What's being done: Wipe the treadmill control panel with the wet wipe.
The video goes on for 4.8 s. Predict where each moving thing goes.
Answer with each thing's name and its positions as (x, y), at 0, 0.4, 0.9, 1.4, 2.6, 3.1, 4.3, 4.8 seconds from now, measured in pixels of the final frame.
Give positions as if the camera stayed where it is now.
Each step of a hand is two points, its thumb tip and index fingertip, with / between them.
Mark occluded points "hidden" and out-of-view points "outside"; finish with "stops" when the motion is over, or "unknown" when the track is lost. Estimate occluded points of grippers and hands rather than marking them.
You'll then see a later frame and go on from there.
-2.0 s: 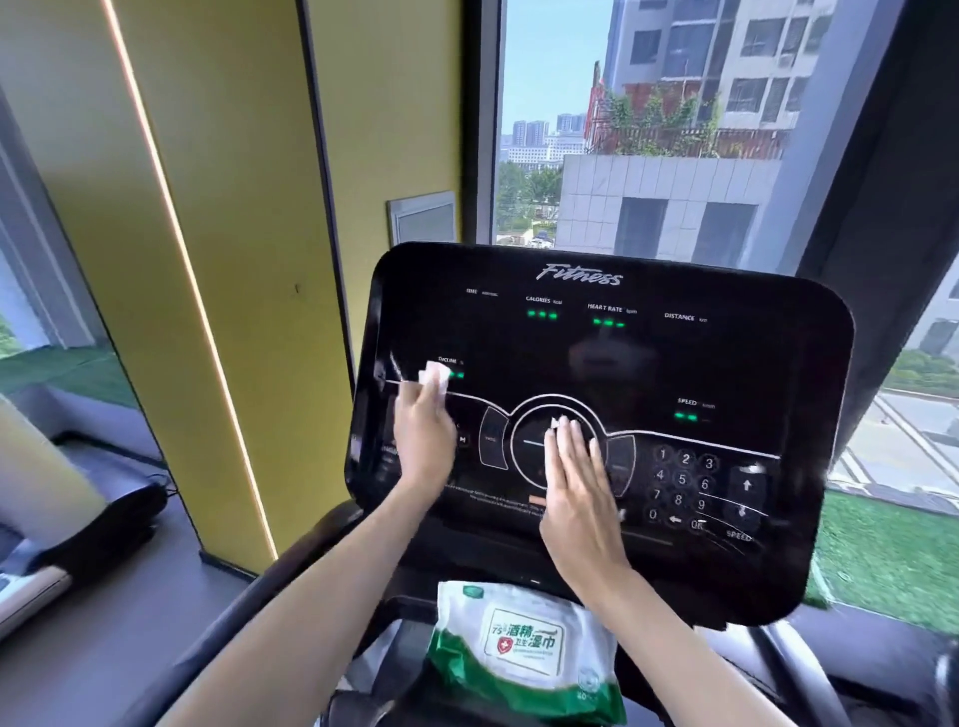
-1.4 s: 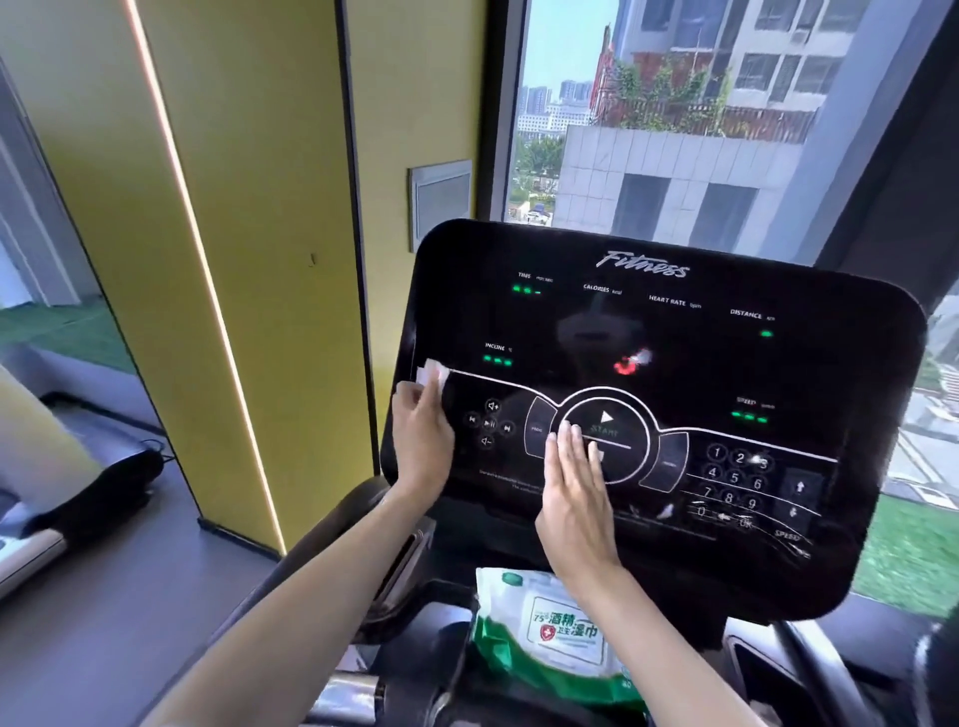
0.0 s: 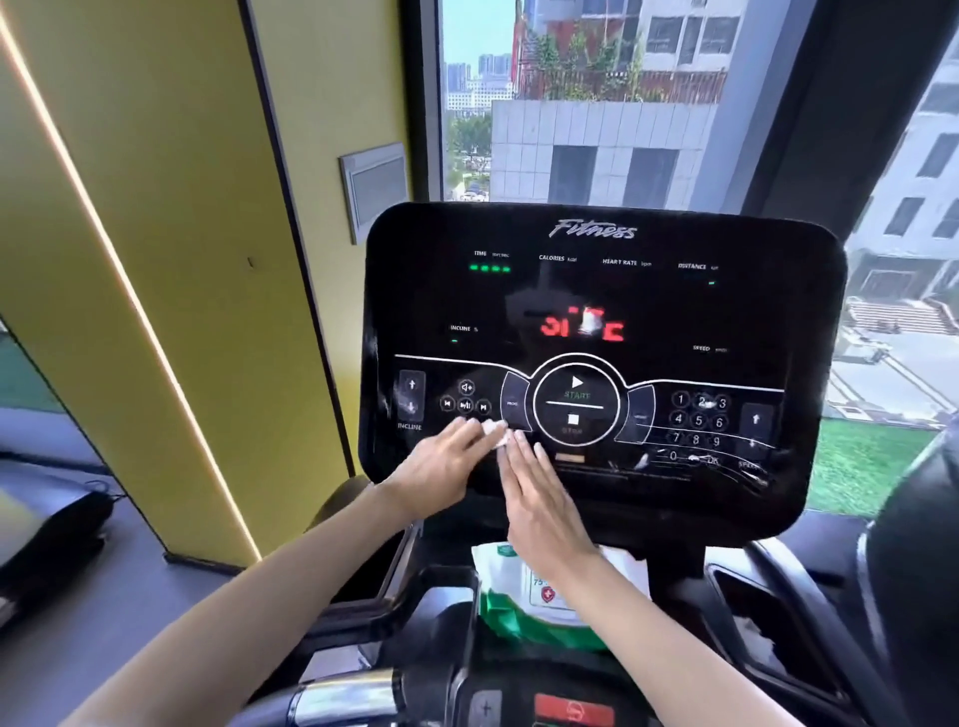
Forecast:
folded white wet wipe: (496, 433) (426, 400) (446, 421) (420, 418) (568, 434) (529, 345) (601, 376) (631, 422)
left hand: (456, 461)/(502, 423) (410, 420)/(418, 409) (429, 443)/(438, 437) (420, 435)/(424, 432) (533, 440)/(551, 437) (512, 381)/(531, 353) (561, 408)/(601, 378) (591, 433)/(627, 421)
right hand: (538, 509)/(511, 447) (538, 497)/(515, 455) (534, 494)/(516, 456) (569, 497)/(531, 440) (582, 510)/(579, 450) (585, 510)/(576, 444) (639, 487)/(633, 501) (660, 500)/(649, 518)

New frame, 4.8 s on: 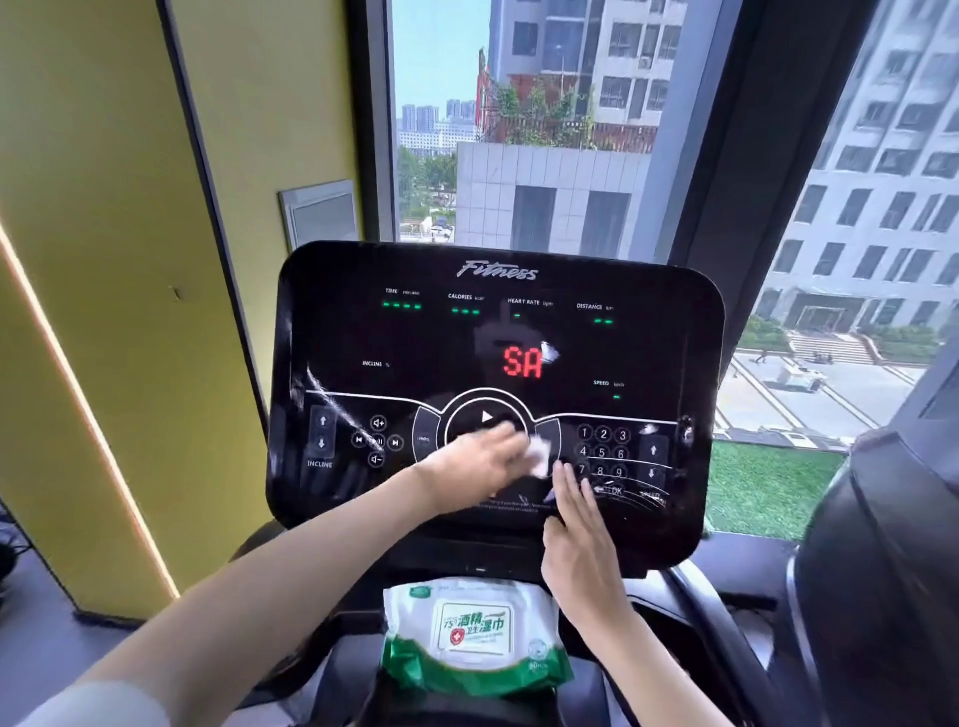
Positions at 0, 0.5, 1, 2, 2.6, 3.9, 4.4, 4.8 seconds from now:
folded white wet wipe: (536, 456) (496, 430) (528, 489) (542, 470) (555, 464) (608, 449) (597, 407) (656, 483)
left hand: (498, 468)/(533, 455) (461, 472)/(502, 432) (498, 514)/(522, 496) (522, 493)/(537, 467) (530, 492)/(547, 474) (568, 480)/(610, 444) (568, 457)/(599, 415) (594, 488)/(651, 475)
right hand: (567, 533)/(555, 551) (583, 570)/(565, 513) (590, 566)/(572, 528) (608, 569)/(587, 522) (623, 569)/(604, 515) (630, 563)/(603, 517) (656, 589)/(643, 514) (654, 597)/(642, 518)

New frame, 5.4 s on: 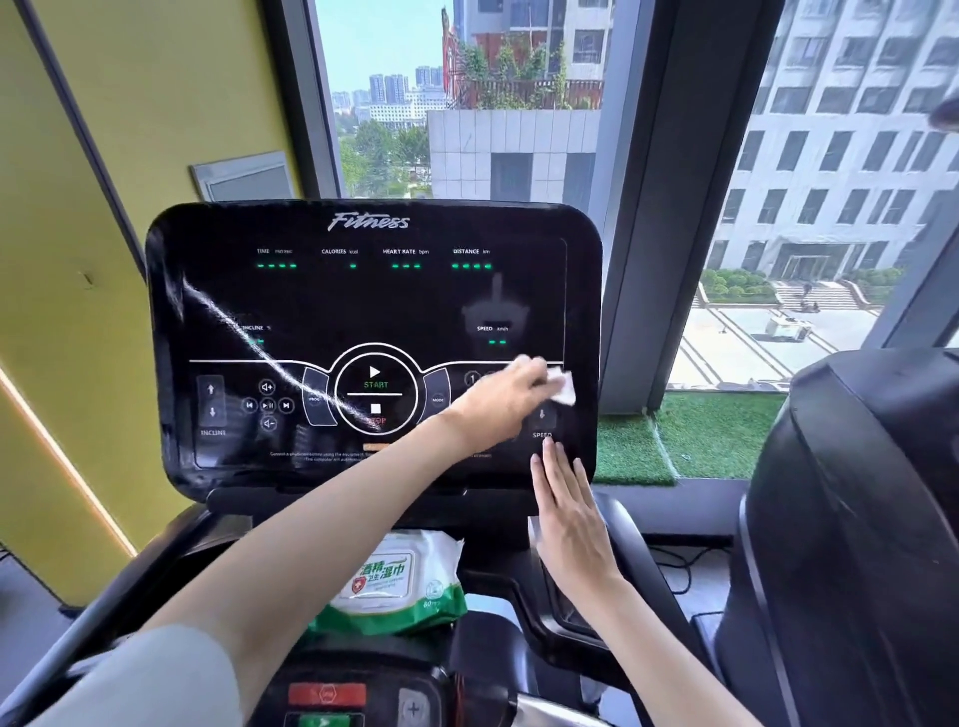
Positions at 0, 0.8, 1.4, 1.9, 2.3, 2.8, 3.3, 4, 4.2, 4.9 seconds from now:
folded white wet wipe: (560, 387) (540, 467) (477, 370) (427, 423) (250, 383) (235, 361) (209, 371) (233, 399) (240, 386) (203, 265)
left hand: (502, 408)/(550, 382) (494, 465)/(540, 460) (442, 423)/(480, 380) (395, 453)/(427, 420) (233, 413)/(245, 384) (229, 376)/(256, 348) (199, 388)/(203, 347) (232, 399)/(249, 397) (227, 394)/(236, 380) (211, 295)/(211, 267)
right hand: (552, 538)/(541, 459) (569, 510)/(569, 478) (553, 546)/(553, 486) (486, 507)/(479, 451) (404, 484)/(388, 434) (249, 380)/(237, 376) (224, 368)/(214, 370) (256, 387)/(250, 348) (284, 383)/(264, 343) (382, 371)/(359, 311)

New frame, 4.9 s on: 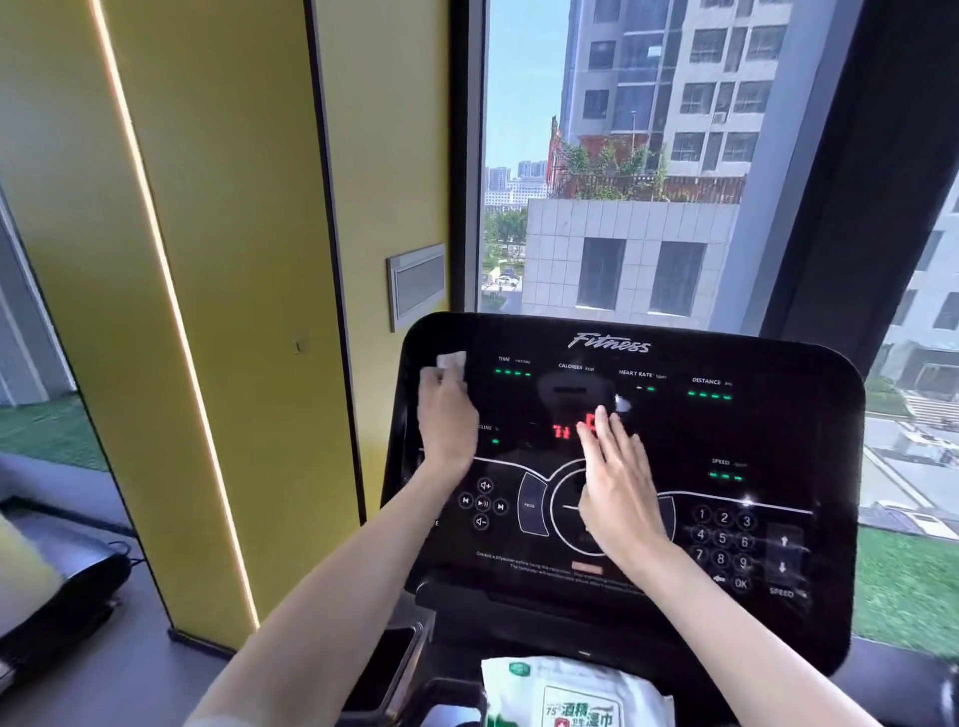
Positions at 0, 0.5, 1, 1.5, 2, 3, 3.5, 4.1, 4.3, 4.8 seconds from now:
folded white wet wipe: (451, 366) (458, 355) (523, 360) (597, 370) (594, 356) (831, 517) (746, 494) (576, 361) (654, 496) (542, 487)
left hand: (454, 393)/(456, 368) (446, 393)/(456, 358) (504, 394)/(521, 361) (567, 403)/(585, 365) (595, 402)/(597, 361) (769, 525)/(831, 513) (685, 490)/(749, 485) (557, 395)/(580, 358) (612, 501)/(654, 489) (498, 505)/(545, 481)
right hand: (609, 491)/(589, 425) (620, 499)/(598, 430) (609, 497)/(598, 430) (646, 483)/(620, 414) (742, 505)/(747, 430) (820, 615)/(824, 543) (794, 609)/(803, 537) (717, 581)/(715, 502) (685, 580)/(679, 497) (609, 596)/(593, 513)

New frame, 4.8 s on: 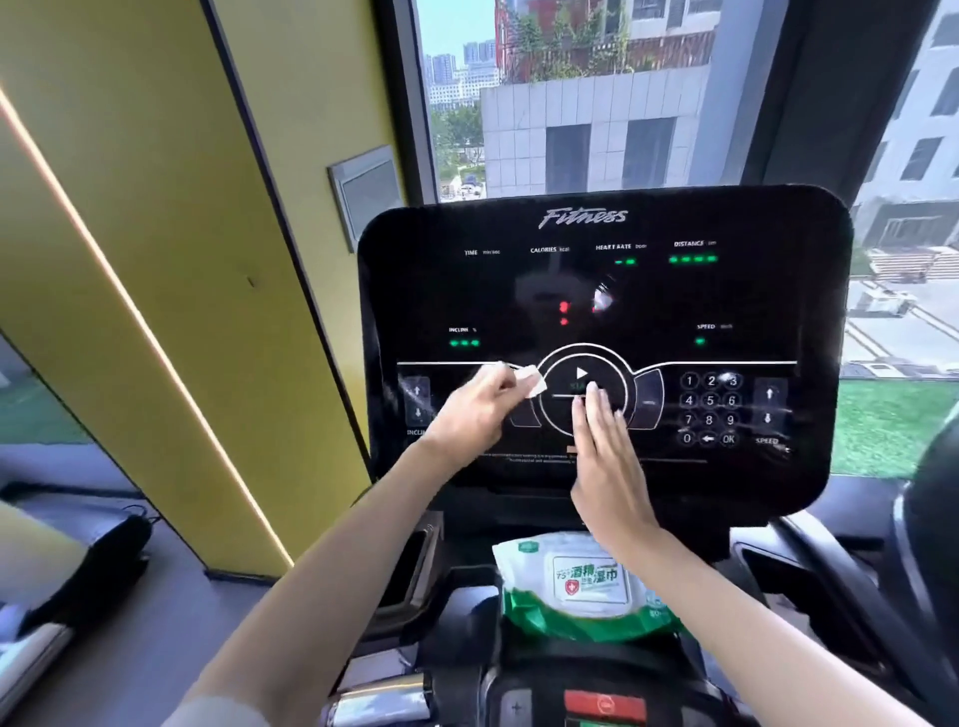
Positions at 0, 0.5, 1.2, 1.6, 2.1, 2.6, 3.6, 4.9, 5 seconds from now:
folded white wet wipe: (529, 381) (433, 391) (512, 418) (407, 414) (495, 390) (632, 410) (575, 315) (463, 364) (432, 353)
left hand: (487, 405)/(531, 374) (427, 419)/(439, 388) (504, 447)/(517, 418) (392, 432)/(392, 414) (486, 407)/(487, 387) (608, 436)/(623, 421) (562, 346)/(566, 319) (446, 391)/(453, 365) (423, 382)/(422, 359)
right hand: (605, 471)/(583, 397) (564, 494)/(537, 422) (586, 504)/(561, 431) (601, 496)/(573, 431) (623, 493)/(616, 421) (645, 497)/(641, 423) (671, 499)/(676, 427) (674, 513)/(663, 424) (676, 515)/(662, 426)

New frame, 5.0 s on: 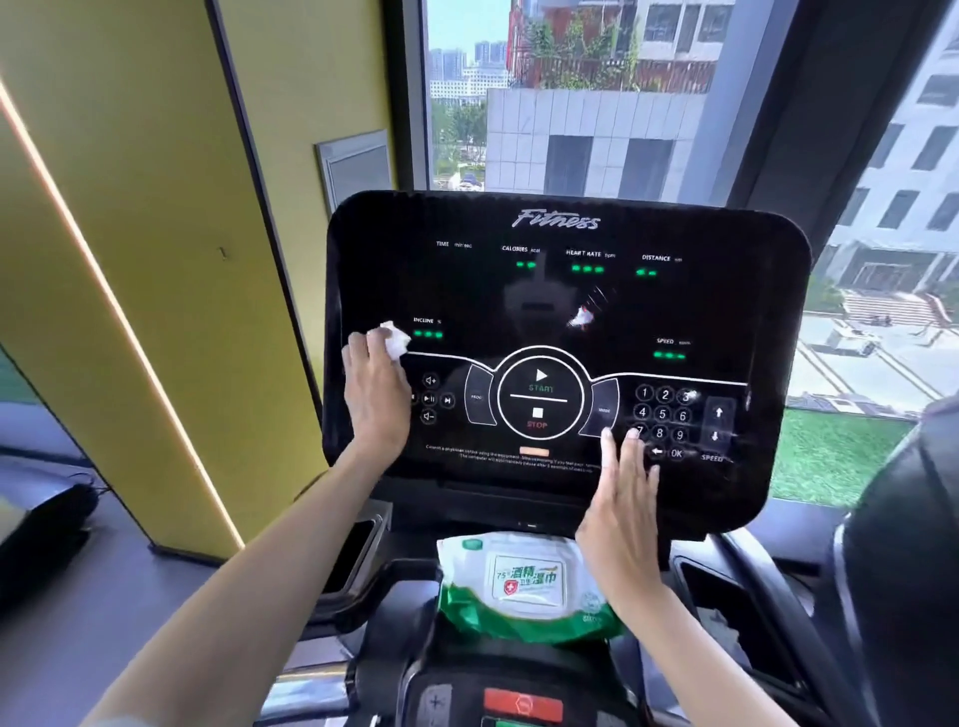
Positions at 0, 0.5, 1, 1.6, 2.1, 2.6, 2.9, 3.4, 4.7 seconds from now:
folded white wet wipe: (394, 340) (400, 391) (407, 418) (625, 375) (679, 318) (758, 395) (750, 269) (766, 316) (700, 456)
left hand: (382, 369)/(384, 346) (394, 417)/(386, 392) (394, 445)/(390, 421) (600, 383)/(608, 377) (638, 367)/(686, 329) (719, 400)/(745, 391) (711, 293)/(732, 275) (707, 356)/(746, 328) (685, 451)/(703, 424)
right hand: (618, 523)/(614, 435) (612, 507)/(613, 437) (626, 502)/(652, 446) (704, 517)/(737, 465) (728, 521)/(747, 477) (744, 509)/(753, 455) (742, 504)/(752, 444) (753, 510)/(763, 450) (711, 481)/(711, 471)

